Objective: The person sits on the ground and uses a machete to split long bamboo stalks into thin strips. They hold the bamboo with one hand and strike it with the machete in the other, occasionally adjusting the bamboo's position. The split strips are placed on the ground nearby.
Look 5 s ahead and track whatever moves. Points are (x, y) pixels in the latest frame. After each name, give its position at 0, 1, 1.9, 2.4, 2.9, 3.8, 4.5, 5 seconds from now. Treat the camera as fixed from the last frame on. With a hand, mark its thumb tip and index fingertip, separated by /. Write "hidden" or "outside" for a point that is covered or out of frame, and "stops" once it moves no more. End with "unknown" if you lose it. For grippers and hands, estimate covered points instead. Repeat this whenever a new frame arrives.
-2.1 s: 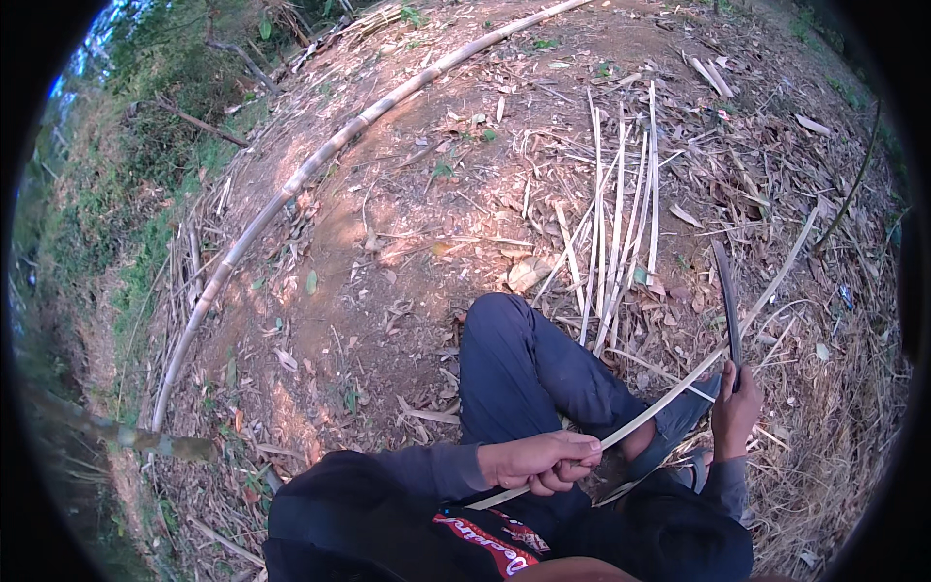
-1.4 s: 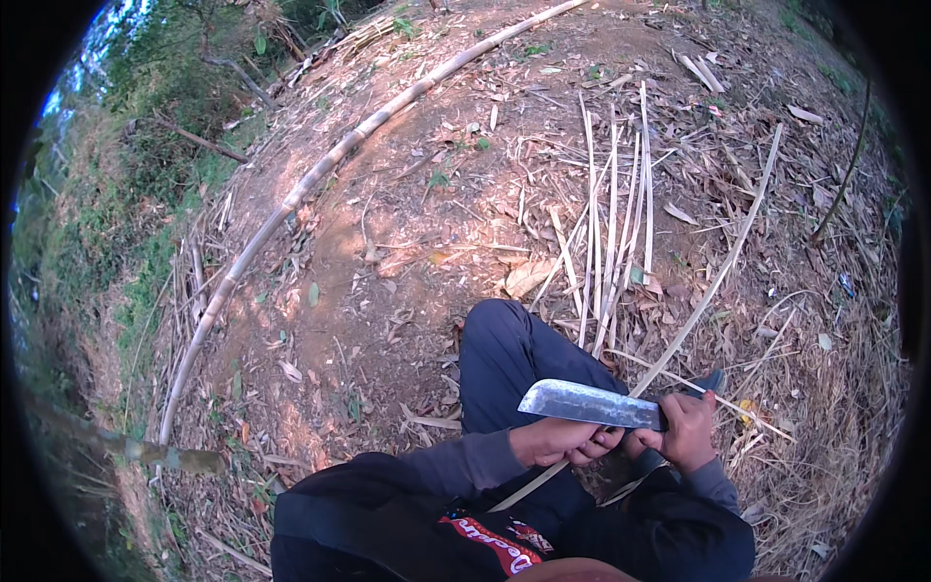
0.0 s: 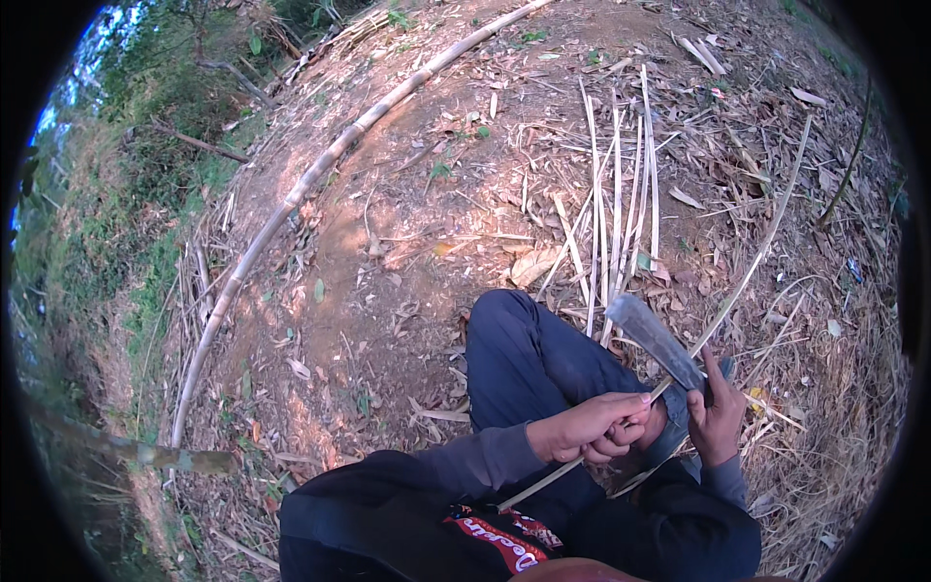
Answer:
machete: (668, 352) (631, 400) (773, 304) (838, 290) (863, 355) hidden (654, 382) (672, 380)
long thin bamboo strip: (694, 352) (698, 342) (685, 375) (712, 385) (734, 412) (588, 223) (733, 342) (737, 353)
left hand: (647, 392)/(629, 422) (634, 406)/(610, 430) (578, 442)/(556, 461) (571, 444)/(547, 466) (580, 449)/(552, 464) (552, 287)/(548, 314) (660, 391)/(655, 402) (640, 415)/(628, 436)
right hand: (688, 391)/(710, 345) (661, 419)/(698, 378) (770, 333)/(776, 361) (834, 318)/(832, 357) (859, 370)/(852, 398) unknown

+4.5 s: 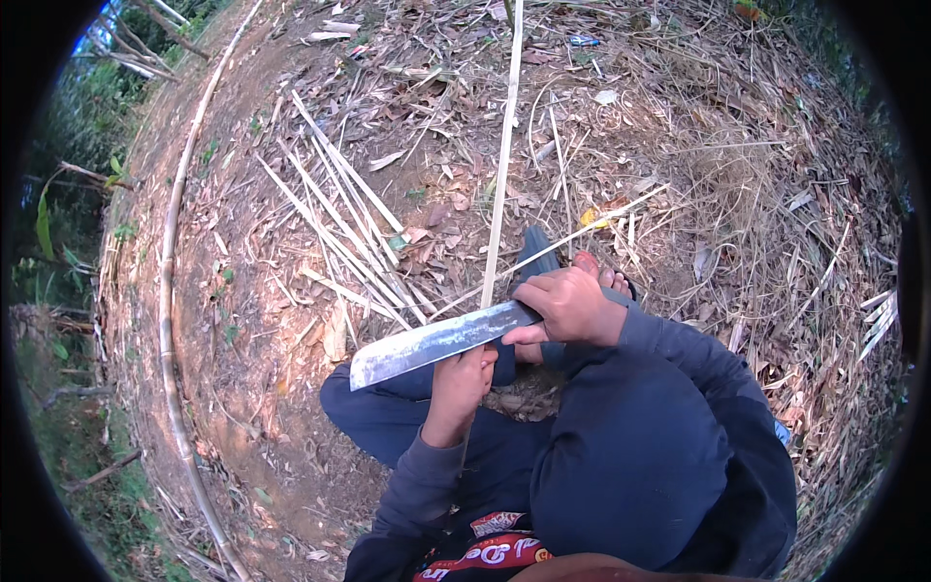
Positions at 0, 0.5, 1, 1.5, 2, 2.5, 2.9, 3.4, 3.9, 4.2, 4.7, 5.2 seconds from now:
machete: (465, 333) (478, 316) (560, 166) (480, 242) (506, 174) (432, 263) (433, 251) (432, 342) (443, 329) (461, 262) (572, 114) (432, 338)
long thin bamboo strip: (496, 230) (499, 239) (293, 262) (265, 292) (346, 345) (458, 279) (485, 292) (473, 279) (475, 272) (471, 308) (450, 339) (478, 276)
left hand: (481, 331)/(489, 341) (474, 373)/(488, 393) (365, 351)/(381, 351) (385, 299)/(385, 290) (294, 392)/(284, 392) (444, 340)/(461, 361) (471, 355)/(483, 381) (464, 348)/(479, 371) (462, 353)/(477, 379) (458, 381)/(471, 408) (434, 423)/(446, 446) (468, 325)/(481, 336)
right hand: (509, 339)/(527, 299) (513, 312)/(543, 275) (560, 192)/(559, 225) (491, 288)/(505, 306) (524, 236)/(532, 237) (485, 290)/(466, 234) (491, 281)/(470, 234) (495, 347)/(456, 306) (502, 332)/(469, 287) (513, 280)/(496, 229) (590, 149)/(596, 127) (494, 340)/(462, 293)

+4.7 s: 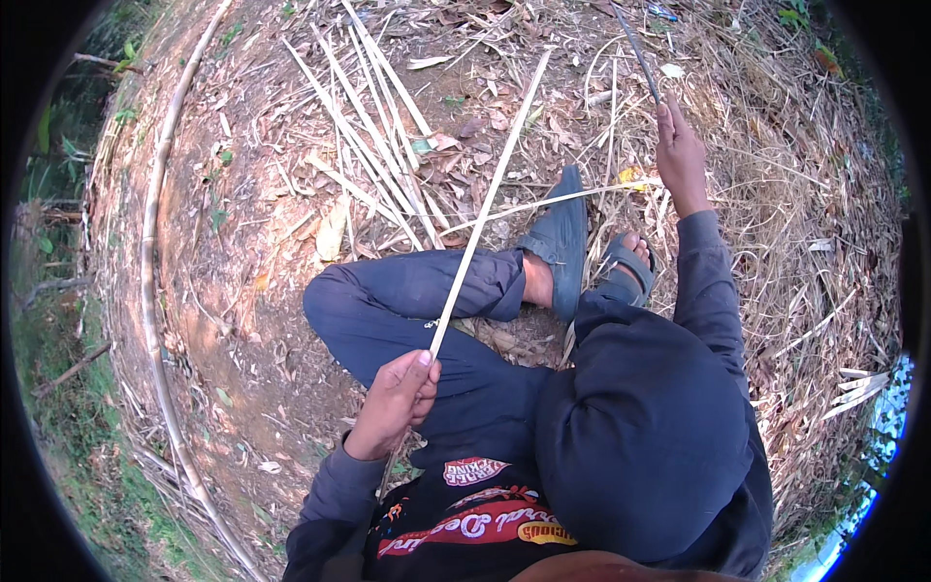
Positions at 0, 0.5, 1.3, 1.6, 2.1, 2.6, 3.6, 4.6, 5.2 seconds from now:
machete: (646, 70) (452, 253) (537, 107) (454, 266) (487, 223) (578, 98) (470, 263) (533, 144) (618, 98)
long thin bamboo strip: (467, 259) (517, 197) (537, 208) (512, 208) (535, 194) (513, 273) (527, 198) (518, 242) (496, 272)
left hand: (430, 349)/(438, 378) (494, 248)/(506, 263) (500, 290)/(508, 319) (491, 270)/(502, 298) (502, 285)/(510, 315) (460, 379)/(464, 406) (501, 262)/(504, 295) (484, 321)/(492, 355) (452, 390)/(458, 418)
right hand: (656, 109)/(665, 92) (519, 271)/(499, 210) (564, 196)/(560, 142) (523, 279)/(494, 221) (546, 242)/(538, 176) (609, 139)/(614, 105) (532, 286)/(511, 208) (574, 189)/(570, 140) (642, 133)/(648, 115)

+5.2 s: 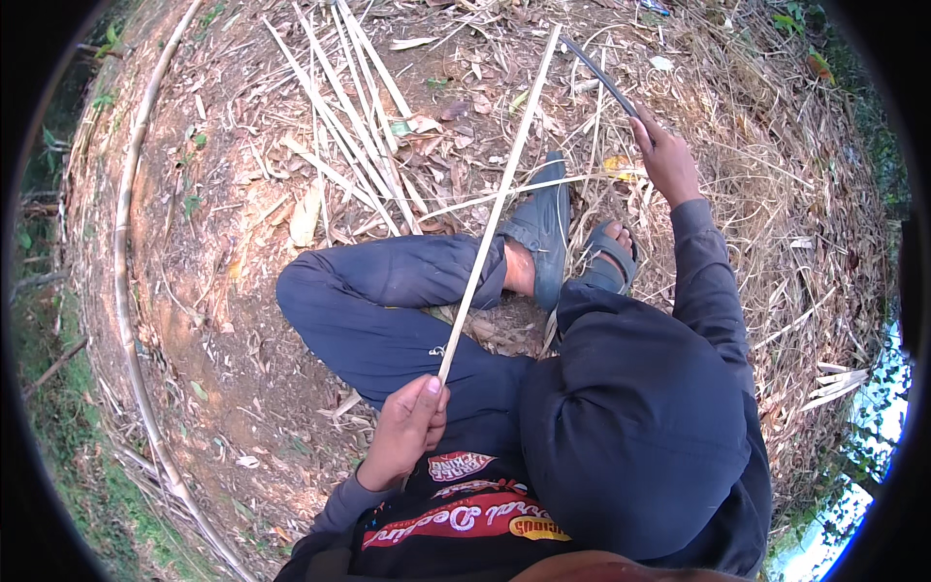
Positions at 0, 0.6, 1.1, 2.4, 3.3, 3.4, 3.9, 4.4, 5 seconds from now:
machete: (611, 87) (464, 237) (475, 199) (604, 50) (455, 202) (460, 188) (558, 65) (590, 67) (566, 99)
long thin bamboo strip: (482, 256) (533, 182) (529, 172) (481, 215) (513, 168) (523, 159) (522, 231) (522, 272) (266, 192)
left hand: (435, 379)/(441, 408) (503, 241)/(514, 257) (493, 273)/(503, 298) (459, 262)/(477, 281) (481, 255)/(495, 279) (485, 262)/(499, 287) (479, 334)/(485, 356) (451, 388)/(455, 408) (263, 205)/(286, 198)
right hand: (634, 123)/(640, 107) (526, 258)/(505, 192) (541, 214)/(535, 146) (621, 88)/(620, 59) (514, 235)/(495, 166) (524, 225)/(510, 152) (591, 107)/(593, 78) (627, 106)/(632, 83) (593, 151)/(600, 120)

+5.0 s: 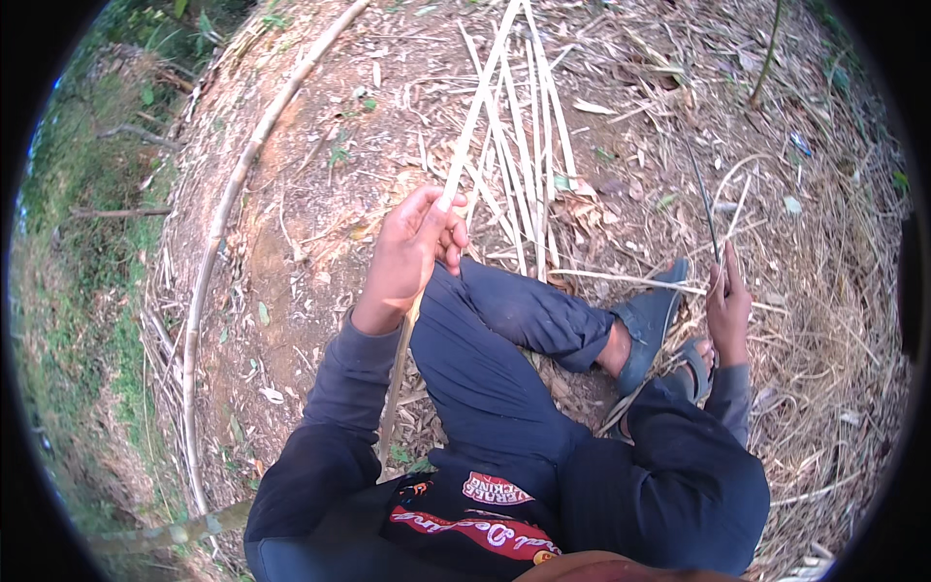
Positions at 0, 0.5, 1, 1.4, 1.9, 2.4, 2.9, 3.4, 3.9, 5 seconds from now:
machete: (707, 215) (644, 240) (642, 167) (680, 179) (750, 239) (774, 253) (673, 286) (666, 308) (708, 290) (812, 251)
long thin bamboo strip: (451, 189) (213, 50) (282, 61) (391, 117) (510, 192) (630, 269) (745, 250) (752, 269) (759, 263) (784, 298)
left hand: (447, 199)/(464, 203) (203, 42)/(227, 26) (319, 66)/(331, 53) (471, 145)/(476, 138) (281, 190)/(240, 150) (487, 321)/(473, 330) (694, 305)/(680, 329) (677, 339)/(658, 366) (675, 336)/(655, 365) (670, 364)/(647, 392)
right hand: (714, 270)/(728, 244) (672, 293)/(690, 247) (640, 248)/(677, 180) (667, 241)/(669, 249) (742, 286)/(742, 290) (771, 296)/(801, 259) (716, 343)/(711, 273) (698, 351)/(696, 292) (738, 329)/(743, 270) (812, 303)/(830, 259)

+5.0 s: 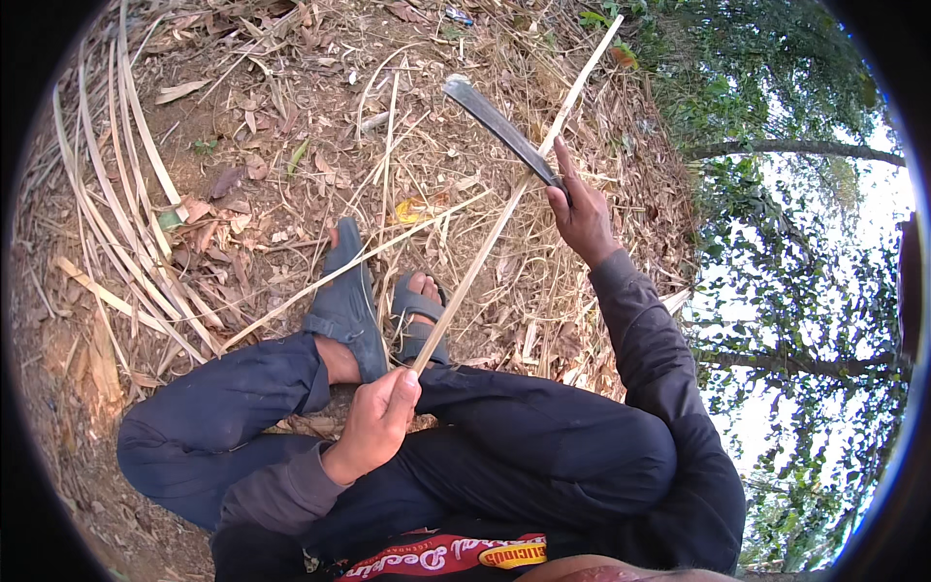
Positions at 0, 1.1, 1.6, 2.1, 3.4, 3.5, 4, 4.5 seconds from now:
machete: (518, 144) (621, 106) (425, 234) (480, 169) (439, 197) (461, 171) (497, 144) (474, 144)
long thin bamboo strip: (503, 218) (497, 233) (419, 273) (416, 277) (399, 288) (403, 282) (415, 331) (434, 271)
left hand: (412, 368)/(409, 402) (384, 402)/(370, 433) (366, 454)/(360, 485) (347, 479)/(349, 511) (339, 482)/(344, 515) (341, 477)/(345, 510) (343, 494)/(344, 524) (362, 463)/(360, 476)
right hand: (536, 199)/(546, 146) (618, 154)/(637, 131) (462, 273)/(468, 188) (500, 211)/(521, 154) (476, 237)/(480, 189) (494, 208)/(498, 166) (508, 193)/(514, 165) (449, 206)/(455, 222)

